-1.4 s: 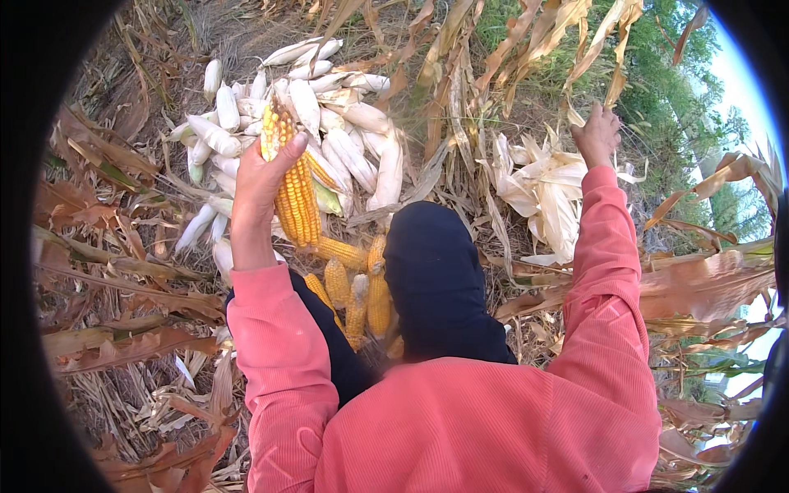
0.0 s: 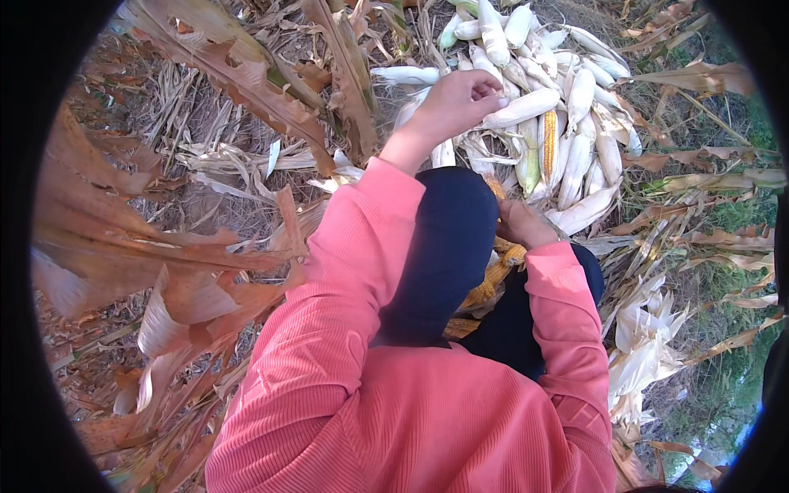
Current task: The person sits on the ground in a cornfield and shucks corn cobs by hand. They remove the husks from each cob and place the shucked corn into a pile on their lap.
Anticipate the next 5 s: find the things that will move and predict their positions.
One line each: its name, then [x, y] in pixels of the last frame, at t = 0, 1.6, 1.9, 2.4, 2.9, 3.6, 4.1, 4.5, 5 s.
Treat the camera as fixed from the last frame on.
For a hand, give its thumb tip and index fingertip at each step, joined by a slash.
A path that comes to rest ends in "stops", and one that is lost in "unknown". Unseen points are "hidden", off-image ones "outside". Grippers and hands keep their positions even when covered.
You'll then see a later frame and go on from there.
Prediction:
corn cob with pale husk: hidden [553, 146] [554, 149] [553, 171] [594, 176] [592, 167] [578, 169] [575, 161] [511, 95]
left hand: [497, 108]/[488, 94] [547, 134]/[585, 125] [578, 104]/[570, 93] [588, 119]/[587, 121] [621, 153]/[622, 152] [614, 133]/[615, 137] [600, 112]/[603, 117] [588, 103]/[593, 101] [454, 22]/[458, 21]
right hand: [491, 226]/[491, 204] [521, 155]/[540, 144] [548, 154]/[554, 141] [554, 167]/[543, 145] [624, 161]/[631, 156] [627, 137]/[624, 144] [591, 169]/[593, 168] [603, 162]/[600, 160] [540, 265]/[544, 267]

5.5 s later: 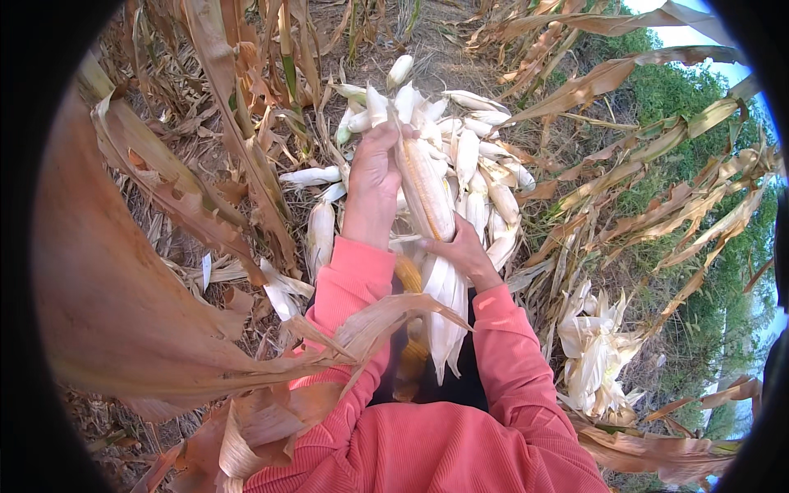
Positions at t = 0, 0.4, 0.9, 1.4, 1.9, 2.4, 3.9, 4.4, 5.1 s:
corn cob with pale husk: [423, 185] [436, 198] [452, 211] [448, 216] [524, 180] [475, 194] [469, 210] [479, 217] [472, 229]
bunch of pale corn husks: [444, 308] [434, 323] [450, 334] [453, 336] [479, 314] [450, 304] hidden hidden hidden
left hand: [394, 124]/[403, 124] [413, 132]/[427, 139] [429, 146]/[439, 149] [457, 167]/[466, 169] [477, 191]/[473, 192] [491, 161]/[489, 160] [457, 153]/[468, 161] [472, 172]/[474, 172] [468, 169]/[476, 173]
right hand: [422, 242]/[435, 214] [423, 250]/[436, 226] [445, 265]/[456, 234] [445, 273]/[454, 239] [492, 242]/[501, 210] [452, 247]/[463, 222] [553, 259]/[556, 247] [492, 227]/[466, 219] [484, 242]/[460, 233]

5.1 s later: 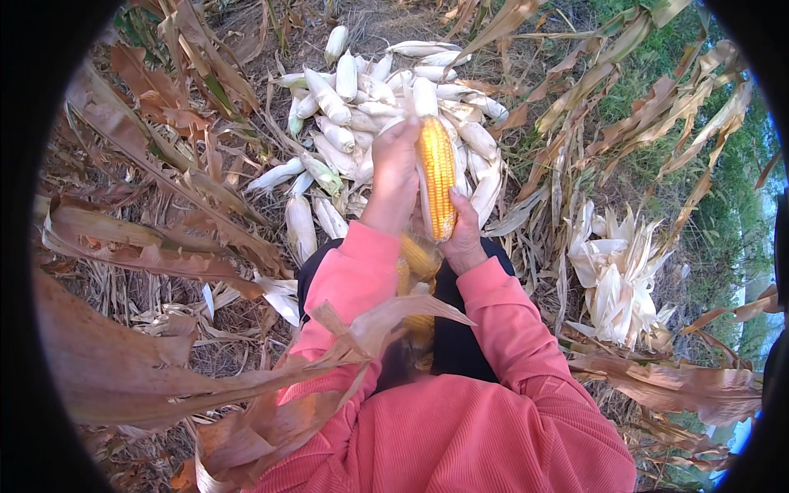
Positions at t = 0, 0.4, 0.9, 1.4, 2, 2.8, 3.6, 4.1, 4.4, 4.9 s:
corn cob with pale husk: [436, 179] [466, 188] [395, 222] [396, 242] [394, 240] [400, 244] hidden hidden hidden hidden
large corn cob with pale husk: hidden hidden hidden hidden hidden hidden hidden [273, 287] [309, 260] [389, 218]
single white husk leaf: [422, 185] [395, 163] [321, 238] [280, 285] [276, 294] [275, 299] hidden hidden hidden hidden
left hand: [412, 118]/[423, 119] [319, 103]/[334, 100] [278, 174]/[283, 169] [300, 293]/[294, 294] [302, 312]/[295, 295] [308, 309]/[289, 310] [287, 280]/[271, 275] [264, 321]/[252, 310] [293, 297]/[280, 271] [370, 198]/[372, 165]
right hand: [453, 189]/[426, 187] [478, 184]/[457, 184] [395, 237]/[414, 228] [396, 273]/[399, 258] [392, 270]/[392, 261] [385, 273]/[386, 264] [381, 253]/[382, 242] [386, 244]/[390, 209] [390, 245]/[412, 192] [393, 238]/[403, 204]

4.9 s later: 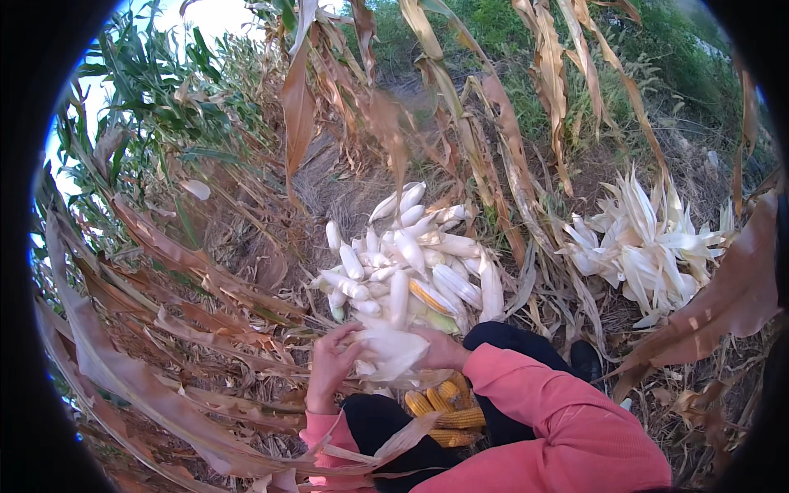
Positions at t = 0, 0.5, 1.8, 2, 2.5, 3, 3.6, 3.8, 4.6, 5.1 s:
large corn cob with pale husk: [390, 350] [445, 299] [421, 313] [419, 315] [413, 316] [417, 322] [419, 314] [418, 315] [416, 315] [400, 318]
long dry brown corn leaf: [142, 388] [164, 421] [170, 425] [154, 397] [155, 421] [155, 421] hidden hidden hidden hidden
left hand: [358, 345]/[354, 326] [247, 467]/[251, 439] [283, 478]/[272, 466] [284, 446]/[280, 421] [365, 337]/[353, 330] [381, 286]/[388, 288] [390, 281]/[391, 285] [391, 283]/[390, 285] [379, 285]/[382, 287] [369, 288]/[378, 291]
right hand: [408, 360]/[405, 336] [439, 317]/[438, 313] [418, 339]/[420, 327] [419, 340]/[419, 329] [418, 345]/[414, 333] [432, 346]/[424, 347] [407, 283]/[409, 274] [403, 284]/[405, 275] [387, 289]/[394, 284] [386, 303]/[382, 293]

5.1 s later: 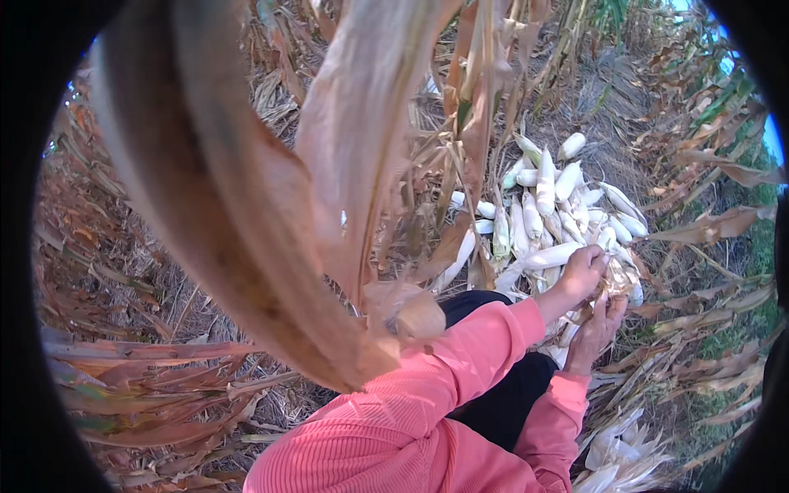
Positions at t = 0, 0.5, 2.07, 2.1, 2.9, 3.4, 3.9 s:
large corn cob with pale husk: [584, 308] [595, 303] [610, 303] [609, 300] [586, 255] [587, 266] [579, 263]
bunch of pale corn husks: hidden hidden hidden hidden [595, 323] [536, 343] [563, 342]
left hand: [604, 258]/[602, 270] [556, 219]/[559, 225] [631, 299]/[630, 287] [629, 291]/[627, 283] [595, 218]/[591, 219] [595, 225]/[592, 229] [584, 215]/[584, 221]
right hand: [606, 296]/[609, 283] [624, 325]/[628, 315] [651, 305]/[651, 288] [650, 305]/[650, 289] [615, 335]/[640, 335] [549, 311]/[556, 298] [566, 310]/[572, 305]

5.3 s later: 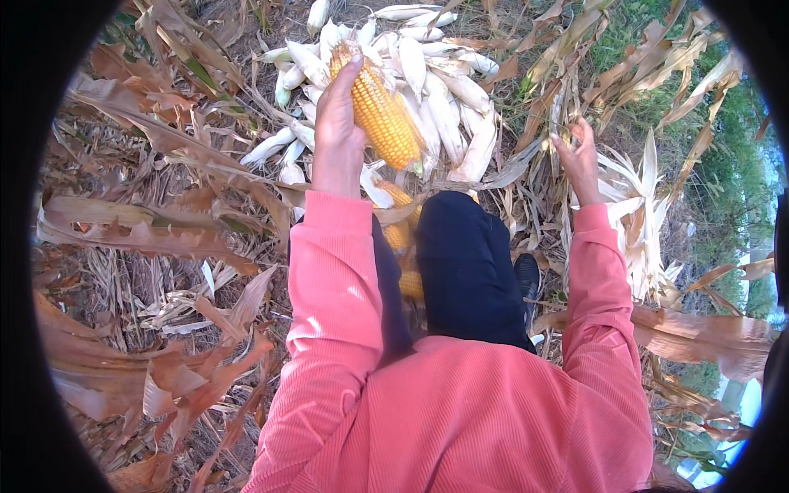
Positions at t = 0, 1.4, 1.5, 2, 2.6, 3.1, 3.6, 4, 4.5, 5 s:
large corn cob with pale husk: [378, 111] [382, 168] [382, 168] [382, 168] hidden hidden hidden hidden hidden hidden
slender corn cob with pale husk: [476, 154] [478, 141] [478, 140] [476, 123] [389, 121] [406, 160] [434, 198] [423, 205] [398, 218] [408, 221]
left hand: [354, 62]/[362, 62] [370, 76]/[377, 72] [381, 76]/[388, 73] [393, 74]/[393, 74] [414, 77]/[414, 73] [416, 133]/[415, 129] [430, 152]/[432, 143] [399, 148]/[400, 142] [360, 140]/[362, 136] [407, 170]/[410, 171]
right hand: [556, 142]/[578, 118] [465, 165]/[490, 162] [463, 166]/[487, 165] [461, 146]/[480, 135] [408, 164]/[407, 134] [405, 185]/[403, 161] [420, 155]/[422, 147] [410, 144]/[411, 144] [389, 189]/[394, 185] [412, 192]/[406, 192]

